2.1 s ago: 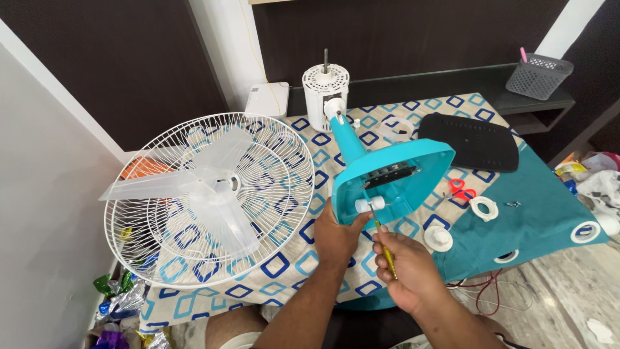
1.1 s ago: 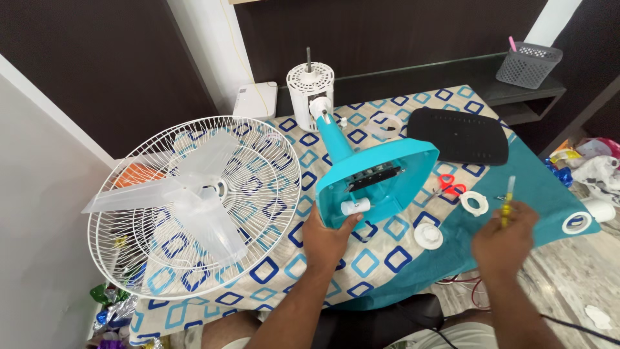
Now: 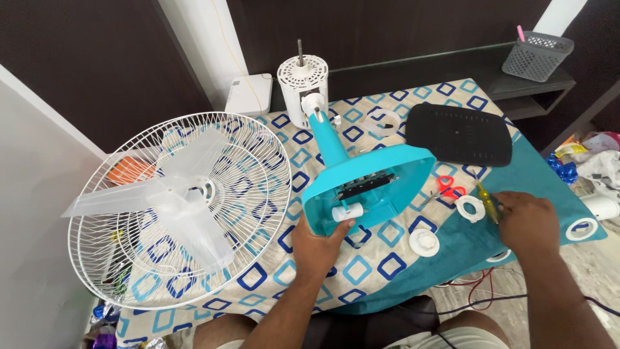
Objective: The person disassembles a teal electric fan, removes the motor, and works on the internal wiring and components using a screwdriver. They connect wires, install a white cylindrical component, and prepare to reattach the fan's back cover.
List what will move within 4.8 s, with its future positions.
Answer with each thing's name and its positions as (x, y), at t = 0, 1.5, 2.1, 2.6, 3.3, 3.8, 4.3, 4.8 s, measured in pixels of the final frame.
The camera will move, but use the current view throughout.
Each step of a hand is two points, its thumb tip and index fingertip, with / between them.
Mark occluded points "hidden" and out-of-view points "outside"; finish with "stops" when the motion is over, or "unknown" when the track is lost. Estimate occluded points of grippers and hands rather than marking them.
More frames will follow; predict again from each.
teal fan body with white motor: (347, 171) (349, 171) (349, 172) (348, 173) (348, 171) (348, 172) (351, 172) (352, 183)
right hand: (504, 207)/(495, 196) (570, 199)/(561, 191) (507, 206)/(516, 206) (511, 203)/(520, 208) (549, 193)/(538, 189) (514, 202)/(519, 206) (512, 186)/(515, 181) (486, 158)/(524, 166)

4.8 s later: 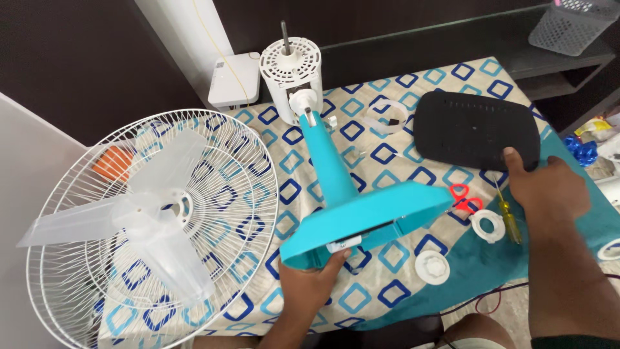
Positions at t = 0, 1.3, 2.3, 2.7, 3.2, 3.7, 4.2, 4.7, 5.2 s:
teal fan body with white motor: (347, 202) (337, 195) (336, 186) (336, 186) (336, 186) (336, 186) (306, 171) (260, 180) (284, 204)
black vented base cover: (476, 131) (600, 125) (374, 270) (389, 247) (377, 226) (379, 220) (371, 215) (371, 198) (399, 193)
small metal screws: hidden hidden (500, 235) (474, 226) (448, 216) (443, 212) hidden hidden hidden
left hand: (346, 251)/(331, 234) (344, 273)/(291, 224) (311, 305)/(310, 308) (328, 285)/(315, 273) (330, 265)/(306, 260) (331, 255)/(293, 248) (307, 240)/(277, 184) (289, 214)/(249, 156) (274, 209)/(306, 185)
right hand: (506, 156)/(550, 166) outside (457, 248)/(459, 217) (426, 227)/(439, 217) (429, 214)/(436, 215) (425, 211)/(432, 207) (419, 198)/(425, 201) (460, 172)/(427, 153) (477, 181)/(457, 166)

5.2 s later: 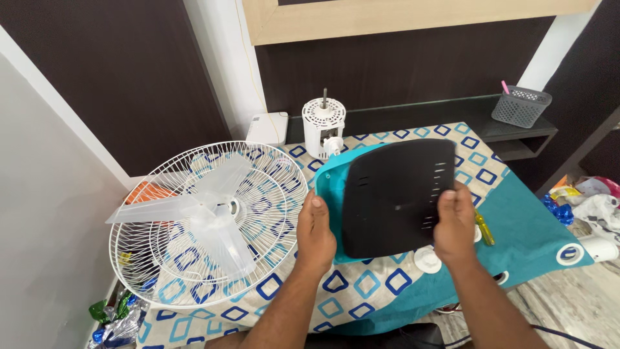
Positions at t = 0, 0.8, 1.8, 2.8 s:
teal fan body with white motor: (335, 176) (367, 205) (380, 210) (380, 210)
black vented base cover: (398, 199) (483, 193) (486, 237) (384, 236)
left hand: (318, 195)/(335, 188) (319, 214)/(333, 202) (320, 230)/(311, 207) (316, 260)/(322, 241)
right hand: (451, 192)/(438, 186) (516, 215)/(488, 191) (513, 232)/(480, 223) (438, 275)/(435, 256)

